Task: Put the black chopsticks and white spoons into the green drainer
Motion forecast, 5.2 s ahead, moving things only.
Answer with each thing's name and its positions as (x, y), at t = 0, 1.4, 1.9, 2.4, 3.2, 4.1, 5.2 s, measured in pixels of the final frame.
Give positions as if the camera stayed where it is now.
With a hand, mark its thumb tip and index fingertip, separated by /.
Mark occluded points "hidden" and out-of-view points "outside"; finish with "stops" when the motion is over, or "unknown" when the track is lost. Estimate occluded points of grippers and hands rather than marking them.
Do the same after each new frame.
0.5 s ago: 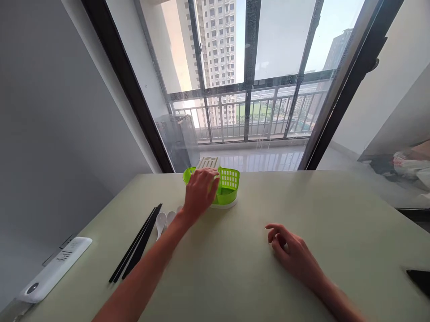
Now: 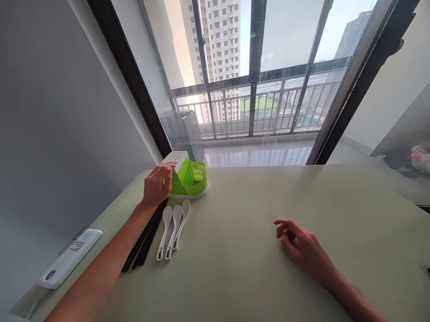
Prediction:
pair of black chopsticks: (141, 240) (141, 240) (141, 240) (141, 240) (146, 233) (134, 233) (221, 237)
pair of black chopsticks: (146, 237) (146, 237) (146, 237) (146, 237) (149, 233) (136, 233) (222, 238)
pair of black chopsticks: (150, 236) (150, 236) (150, 236) (150, 236) (151, 234) (137, 233) (224, 238)
left hand: (171, 171)/(179, 169) (232, 223)/(234, 231) (232, 223)/(233, 231) (233, 227)/(234, 233) (150, 238)/(137, 227) (141, 228)/(140, 232) (219, 244)/(220, 235)

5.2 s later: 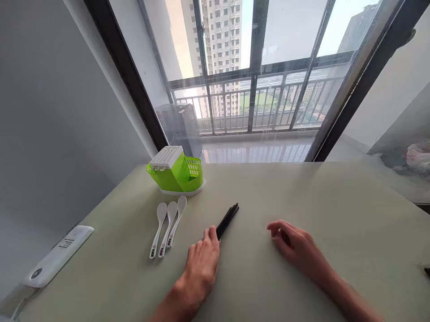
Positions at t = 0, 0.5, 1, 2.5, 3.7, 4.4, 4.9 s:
pair of black chopsticks: (216, 235) (213, 239) (207, 242) stops
pair of black chopsticks: (218, 237) (220, 242) (222, 248) stops
white soup spoon: (159, 228) (159, 228) (159, 228) (270, 248) (269, 232) (255, 251) (244, 256)
white soup spoon: (169, 227) (169, 227) (169, 227) (271, 252) (273, 231) (258, 249) (247, 261)
white soup spoon: (177, 220) (177, 220) (177, 220) (273, 253) (277, 232) hidden hidden
left hand: (214, 242)/(215, 233) (217, 245)/(213, 236) (159, 217)/(149, 229) (288, 245)/(284, 258) (279, 229)/(274, 228) (269, 240)/(274, 222) (264, 256)/(268, 234)
right hand: (276, 234)/(269, 234) (275, 235)/(270, 235) (275, 235)/(270, 235) (290, 213)/(270, 209) (280, 216)/(271, 214) (279, 217)/(267, 214) (270, 228)/(259, 224)

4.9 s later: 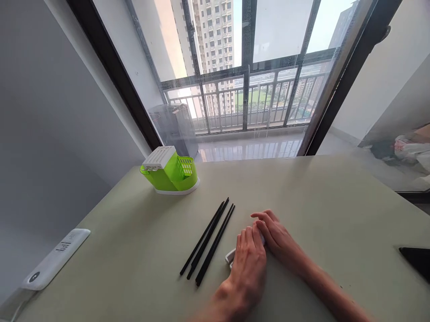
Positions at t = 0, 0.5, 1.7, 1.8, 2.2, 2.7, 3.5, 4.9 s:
green plastic drainer: (170, 173) (172, 174) (241, 176) stops
pair of black chopsticks: (202, 238) (202, 238) (202, 238) (202, 238) (202, 238) (202, 238) (190, 221) (201, 209)
white soup spoon: (241, 254) (254, 256) stops
left hand: (256, 248)/(260, 227) (169, 158)/(161, 149) (206, 188)/(208, 190) (205, 199)/(206, 206) (213, 217)/(206, 222) (213, 219)/(208, 221) (197, 218)/(201, 217) (203, 222)/(210, 224)
right hand: (259, 222)/(251, 219) (260, 221)/(253, 228) (279, 206)/(274, 214) (280, 205)/(275, 209) (280, 204)/(277, 190) (265, 195)/(264, 182) (278, 196)/(281, 182) (186, 186)/(192, 194)

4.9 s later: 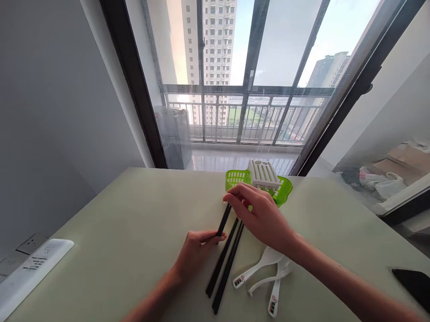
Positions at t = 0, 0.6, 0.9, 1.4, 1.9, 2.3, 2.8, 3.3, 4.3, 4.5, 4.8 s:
pair of black chopsticks: (224, 221) (248, 157) (242, 170) (247, 167) stops
pair of black chopsticks: (222, 255) (222, 255) (222, 255) (222, 255) (213, 250) (210, 237) (206, 239) (210, 239) (239, 232) (241, 229) (273, 151)
left hand: (222, 236)/(228, 238) (219, 229)/(219, 235) (219, 232)/(219, 242) (228, 252)/(221, 248) (214, 247)/(215, 241) (208, 238)/(210, 238) (200, 238)/(206, 237) (209, 238)/(213, 240) (236, 245)/(239, 244) (235, 246)/(239, 246) (231, 238)/(228, 227)
right hand: (227, 196)/(228, 205) (258, 125)/(258, 137) (244, 144)/(245, 154) (245, 165)/(247, 166) (254, 173)/(256, 176) (264, 251)/(264, 257) (263, 301)/(271, 320) (267, 303)/(270, 312) (240, 225)/(241, 238) (250, 213)/(251, 224) (291, 122)/(288, 139)

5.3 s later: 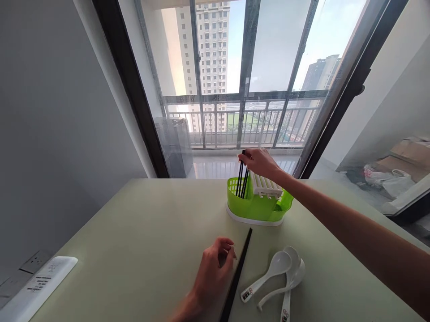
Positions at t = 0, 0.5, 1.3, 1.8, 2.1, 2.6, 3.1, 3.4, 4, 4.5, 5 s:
pair of black chopsticks: (241, 174) (250, 172) stops
pair of black chopsticks: (237, 274) (237, 274) (236, 245) (238, 240) (234, 245) (264, 203) (243, 170) (247, 172) stops
white soup spoon: (268, 275) (268, 275) (268, 275) (268, 275) (268, 275) (268, 275) (268, 275) (268, 275) (268, 275) (266, 265) (259, 231)
left hand: (234, 249)/(235, 247) (238, 273)/(232, 259) (223, 249)/(228, 252) (235, 258)/(236, 271) (236, 262)/(239, 273) (233, 258)/(237, 247) (233, 249)/(235, 250) (232, 250)/(236, 252) (251, 295)/(243, 273) (240, 268)/(239, 275) (234, 266)/(235, 259)
right hand: (239, 156)/(243, 164) (232, 179)/(228, 173) (240, 255)/(236, 244) (231, 235)/(240, 252) (227, 241)/(233, 257) (259, 177)/(262, 192) (243, 152)/(244, 161) (242, 151)/(243, 148) (278, 244)/(287, 255) (295, 238)/(289, 240) (270, 209)/(264, 210)

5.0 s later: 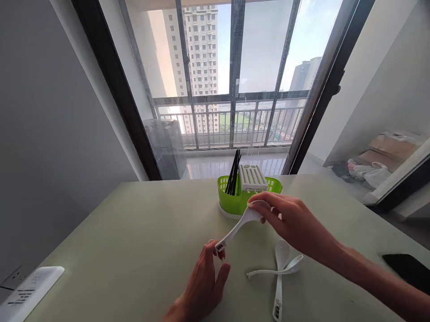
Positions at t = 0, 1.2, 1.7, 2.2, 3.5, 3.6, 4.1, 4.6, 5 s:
white soup spoon: (240, 224) (232, 189) (234, 192) stops
white soup spoon: (277, 272) (277, 272) (277, 272) (278, 268) (226, 176) (222, 181) (220, 183) (224, 189) (224, 189)
left hand: (224, 263)/(225, 256) (230, 263)/(232, 263) (235, 267)/(237, 269) (236, 266)/(238, 270) (235, 270)/(236, 275) (235, 270)/(236, 275) (234, 271)/(236, 275) (233, 269)/(233, 274) (234, 267)/(235, 272)
right hand: (254, 204)/(249, 206) (249, 199)/(237, 198) (300, 242)/(298, 238) (288, 250)/(298, 265) (234, 176)/(230, 179) (232, 181)/(228, 184) (228, 188)/(224, 191) (259, 203)/(255, 197) (285, 243)/(287, 247)

